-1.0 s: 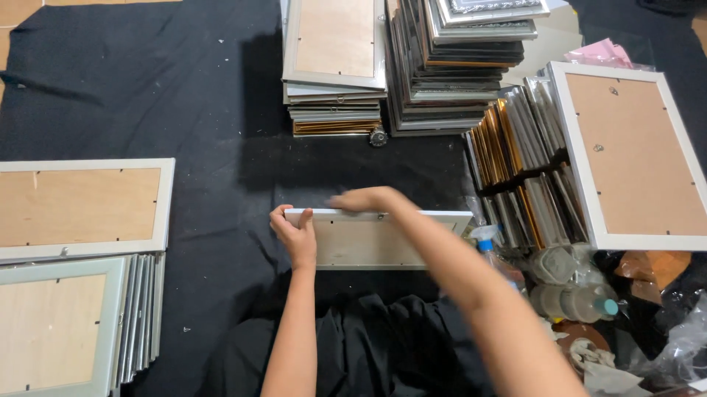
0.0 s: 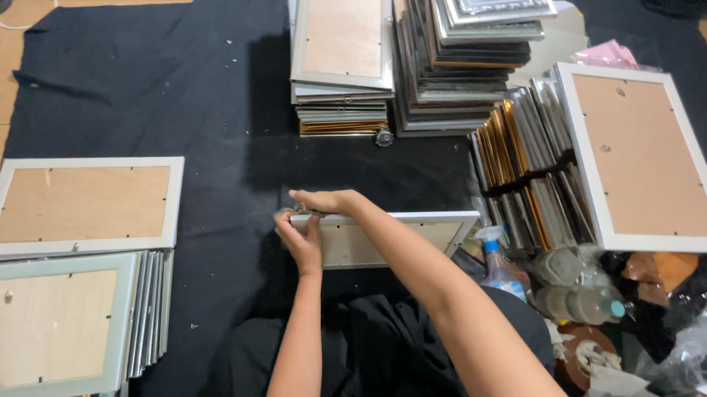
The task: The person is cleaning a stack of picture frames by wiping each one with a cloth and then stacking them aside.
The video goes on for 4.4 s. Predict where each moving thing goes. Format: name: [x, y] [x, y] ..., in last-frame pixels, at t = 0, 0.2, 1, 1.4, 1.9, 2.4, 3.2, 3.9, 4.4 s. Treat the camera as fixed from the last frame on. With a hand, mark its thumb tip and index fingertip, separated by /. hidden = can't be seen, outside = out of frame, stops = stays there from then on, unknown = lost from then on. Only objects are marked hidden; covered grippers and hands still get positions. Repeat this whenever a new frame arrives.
grey wiping cloth: [304, 208] [355, 207] [400, 205] [362, 207] hidden hidden [426, 223] [446, 212] [346, 209]
left hand: [321, 217]/[297, 214] [320, 218]/[297, 216] [357, 237]/[351, 208] [363, 234]/[350, 208] [363, 234]/[350, 210] [360, 229]/[346, 209] [360, 230]/[347, 214] [363, 236]/[349, 214] [363, 239]/[349, 216]
right hand: [288, 193]/[302, 209] [351, 233]/[360, 221] [388, 196]/[395, 208] [370, 201]/[374, 209] [344, 223]/[334, 220] [448, 227]/[454, 227] [432, 236]/[439, 235] [446, 218]/[453, 221] [371, 211]/[369, 220]

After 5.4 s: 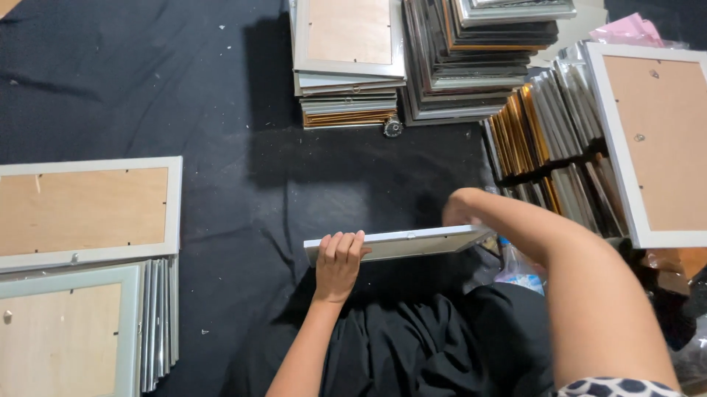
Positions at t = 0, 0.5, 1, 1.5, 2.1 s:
white picture frame: [398, 245] [396, 245] [405, 250] [407, 252] [412, 248]
grey wiping cloth: [333, 229] [322, 235] [381, 229] [483, 223] [363, 233]
right hand: [451, 229]/[454, 228] [338, 226]/[341, 240] [376, 223]/[382, 234] [467, 216]/[476, 229] [371, 242]/[379, 241]

